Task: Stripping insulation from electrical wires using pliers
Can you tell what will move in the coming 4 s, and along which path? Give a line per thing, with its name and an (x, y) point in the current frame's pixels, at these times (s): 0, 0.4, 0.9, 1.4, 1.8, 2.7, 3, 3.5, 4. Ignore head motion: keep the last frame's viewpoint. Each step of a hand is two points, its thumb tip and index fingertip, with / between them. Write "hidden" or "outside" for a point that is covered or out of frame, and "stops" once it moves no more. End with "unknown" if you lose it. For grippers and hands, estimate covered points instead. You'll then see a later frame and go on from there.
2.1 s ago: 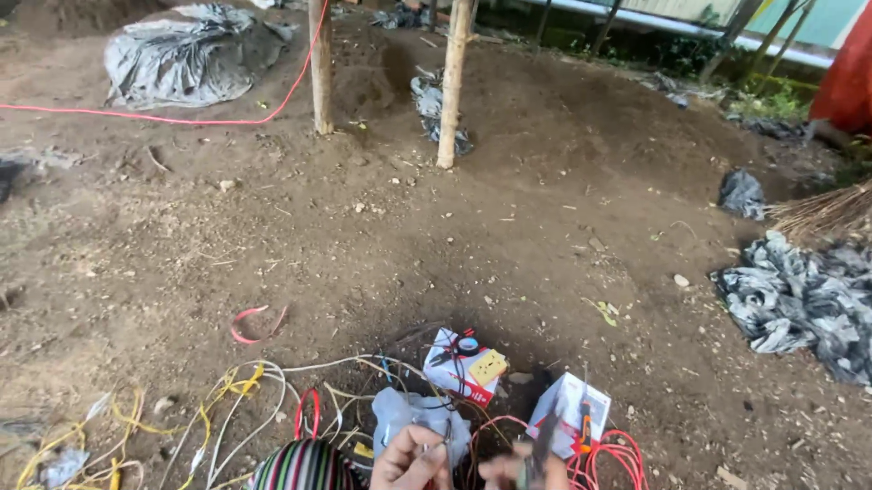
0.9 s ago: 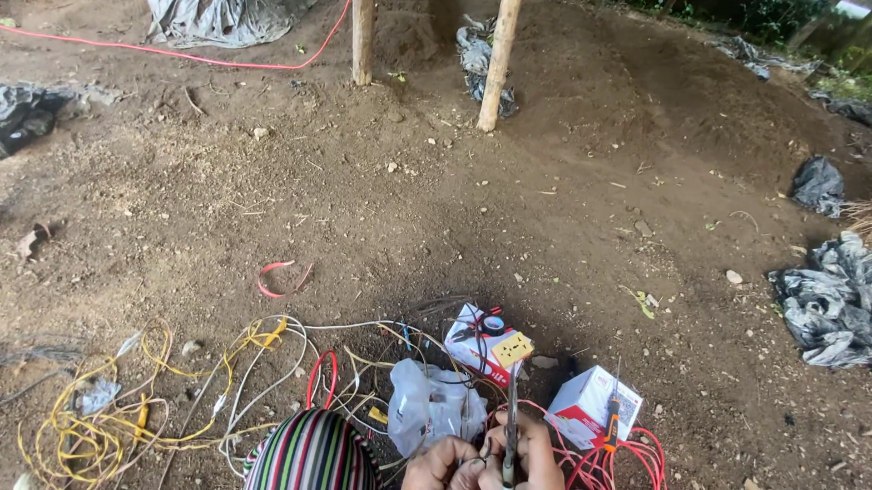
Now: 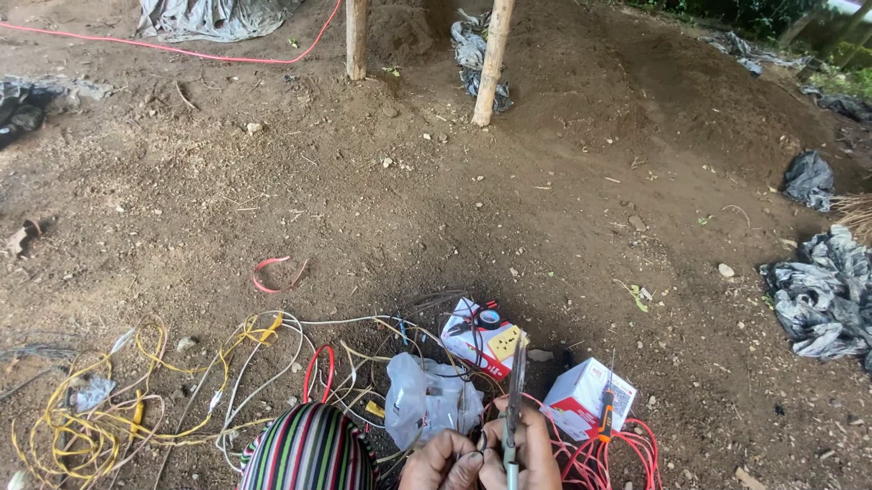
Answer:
metal scissors with pale green handles: (510, 446) (504, 454) (497, 450) (491, 464) (495, 446) (479, 460) (488, 454) stops
thin dark electrical wire: (478, 446) (478, 446) (475, 449) (470, 448) (466, 448) (429, 423) stops
left hand: (476, 457)/(471, 464) (474, 459)/(475, 464) (469, 456)/(472, 464) (470, 454)/(474, 458) (464, 460)/(470, 452) (433, 428)/(442, 419) (439, 432)/(446, 429) (434, 431)/(433, 428) (434, 433)/(434, 437)
right hand: (489, 464)/(500, 407) (486, 465)/(498, 410) (483, 462)/(500, 402) (490, 468)/(492, 409) (486, 455)/(502, 405) (491, 453)/(492, 436) (460, 481)/(495, 427) (470, 483)/(487, 424) (481, 472)/(489, 424)

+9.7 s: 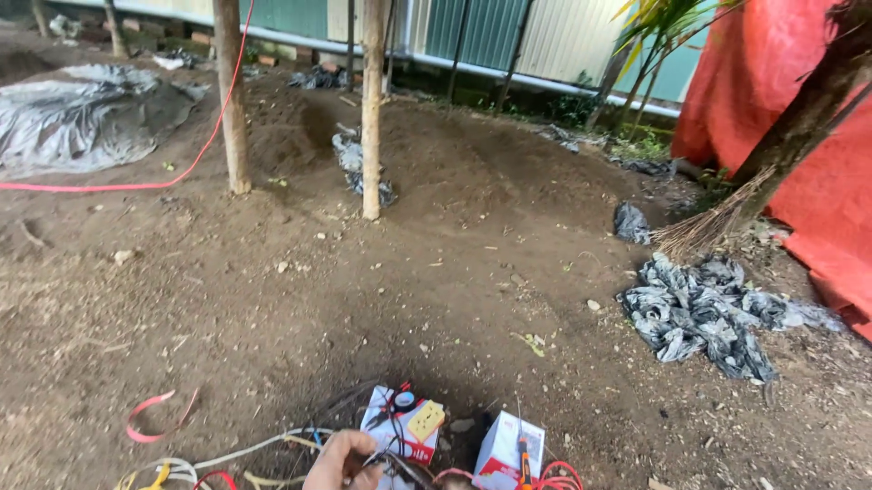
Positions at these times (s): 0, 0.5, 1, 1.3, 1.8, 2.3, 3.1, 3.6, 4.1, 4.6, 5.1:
metal scissors with pale green handles: hidden hidden hidden outside (494, 476) outside (456, 488) (428, 484) (429, 488) outside outside
thin dark electrical wire: (377, 459) (383, 449) (374, 479) (369, 489) outside outside (388, 458) (377, 455) stops
left hand: (377, 470)/(368, 451) (374, 461)/(374, 449) (358, 482)/(367, 480) (352, 486)/outside outside outside (381, 468)/(389, 466) (373, 466)/(382, 456) (371, 470)/(371, 472) (370, 471)/(372, 471) (375, 472)/(383, 465)

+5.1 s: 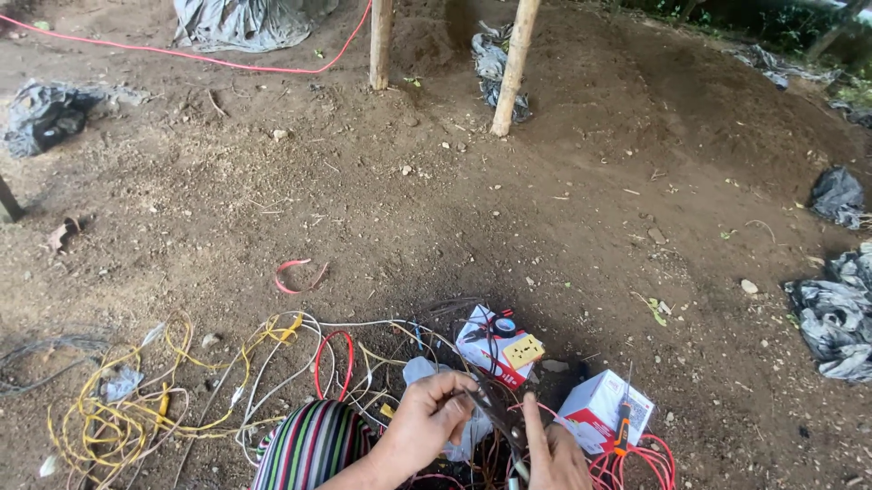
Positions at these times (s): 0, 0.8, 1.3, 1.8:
right hand: (537, 455)/(525, 398) (483, 476)/(517, 405) (485, 487)/(510, 411) (516, 457)/(514, 401)

